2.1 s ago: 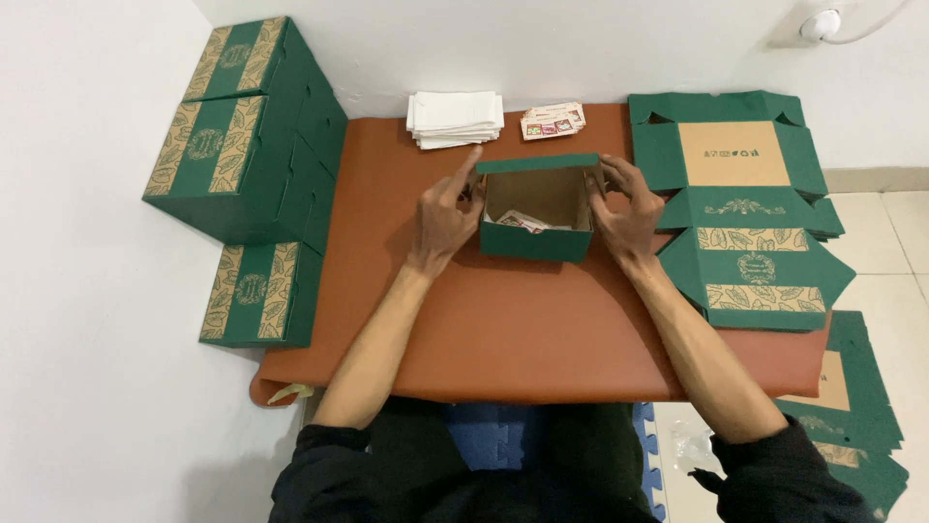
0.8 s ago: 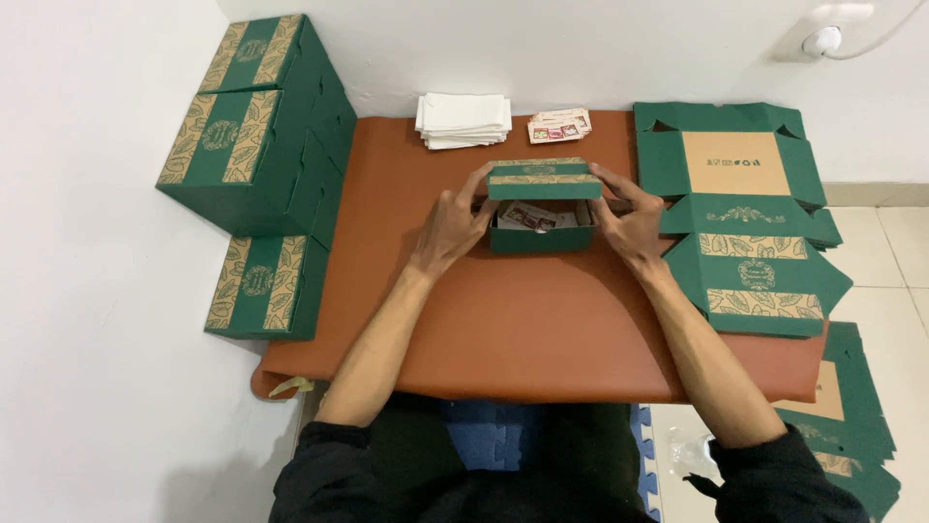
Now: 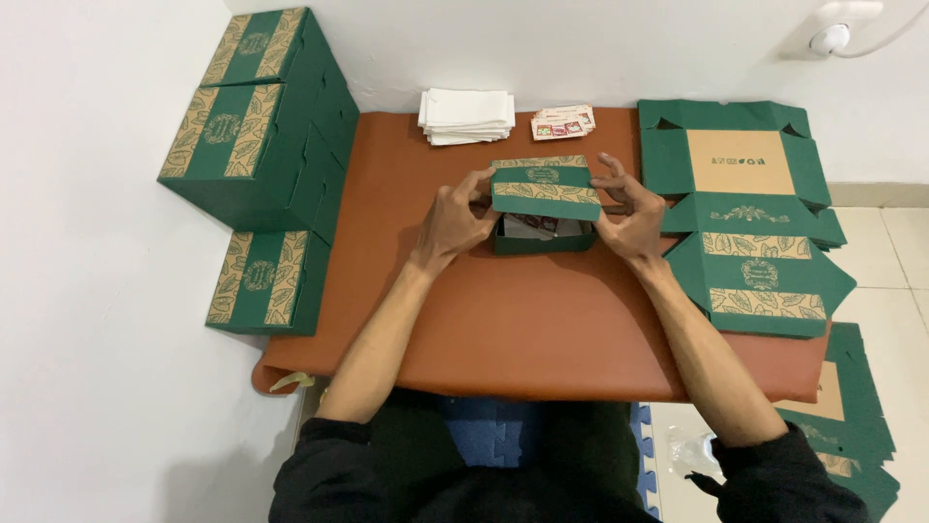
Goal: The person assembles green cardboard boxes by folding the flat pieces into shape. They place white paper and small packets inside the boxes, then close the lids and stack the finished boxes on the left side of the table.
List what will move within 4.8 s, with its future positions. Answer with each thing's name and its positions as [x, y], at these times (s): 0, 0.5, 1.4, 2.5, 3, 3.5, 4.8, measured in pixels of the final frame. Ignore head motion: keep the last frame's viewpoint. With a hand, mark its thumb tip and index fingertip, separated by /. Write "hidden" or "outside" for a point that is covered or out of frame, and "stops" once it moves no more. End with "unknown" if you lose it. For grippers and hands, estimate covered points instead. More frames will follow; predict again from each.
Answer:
green cardboard box with gold-patterned lid: [544, 205] [543, 202] [541, 202] [539, 202] [510, 178] [241, 286] [239, 267]
left hand: [499, 201]/[499, 167] [483, 212]/[493, 174] [513, 240]/[529, 208] [520, 259]/[527, 181] [508, 237]/[482, 150] [298, 328]/[175, 315] [478, 209]/[468, 168]
right hand: [585, 199]/[591, 186] [586, 215]/[583, 187] [556, 223]/[558, 199] [543, 231]/[543, 214] [572, 204]/[590, 159] [573, 196]/[585, 159] [637, 182]/[670, 166]

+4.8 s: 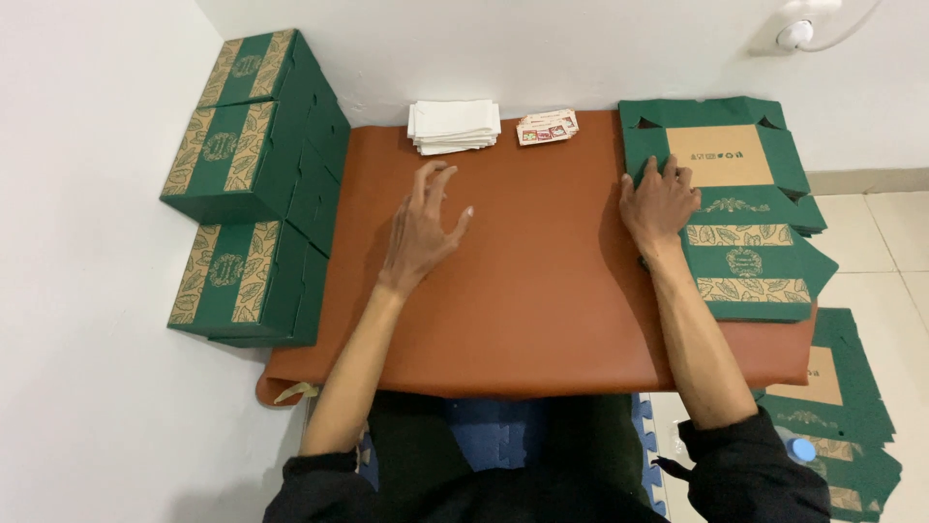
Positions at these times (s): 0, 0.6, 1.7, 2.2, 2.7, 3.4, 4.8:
flat green and brown cardboard box blank: [730, 206] [721, 202] [540, 277] [525, 285] [527, 268] stops
left hand: [469, 210]/[457, 170] [462, 204]/[456, 189] [446, 203]/[434, 156] [461, 226]/[462, 181] [464, 207]/[459, 192] [449, 240]/[437, 211] [471, 339]/[486, 295]
right hand: [623, 178]/[653, 161] [663, 151]/[658, 156] [626, 235]/[618, 229] [612, 304]/[648, 262] [580, 357]/[610, 307] [577, 332]/[565, 327] [551, 392]/[551, 333]

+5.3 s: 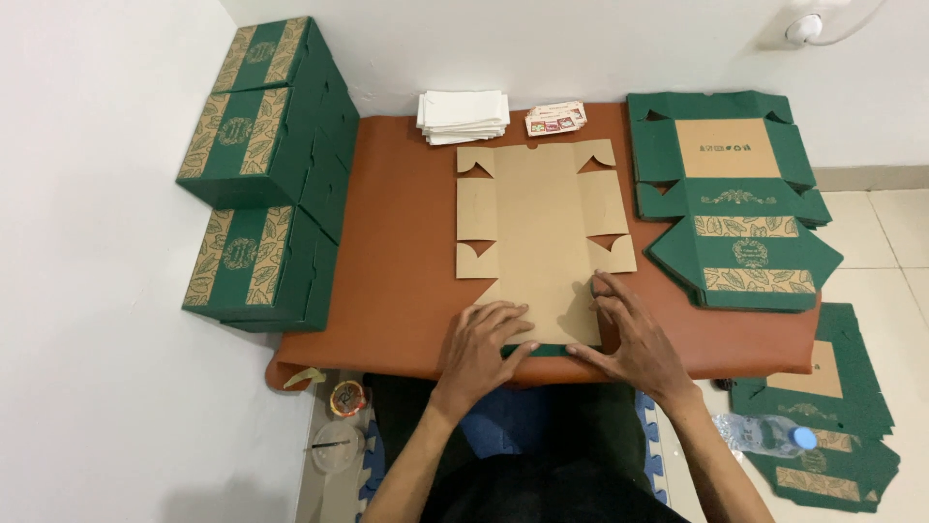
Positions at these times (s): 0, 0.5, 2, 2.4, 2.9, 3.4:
flat green and brown cardboard box blank: [543, 248] [541, 245] [544, 246] [545, 243] [544, 245] [546, 304]
left hand: [538, 344]/[535, 328] [539, 341]/[557, 302] [531, 279]/[511, 240] [546, 287]/[525, 245] [493, 288]/[503, 268] [482, 382]/[520, 367]
right hand: [568, 351]/[590, 310] [574, 334]/[613, 303] [564, 283]/[555, 257] [557, 287]/[555, 254] [600, 288]/[595, 265] [621, 392]/[589, 364]

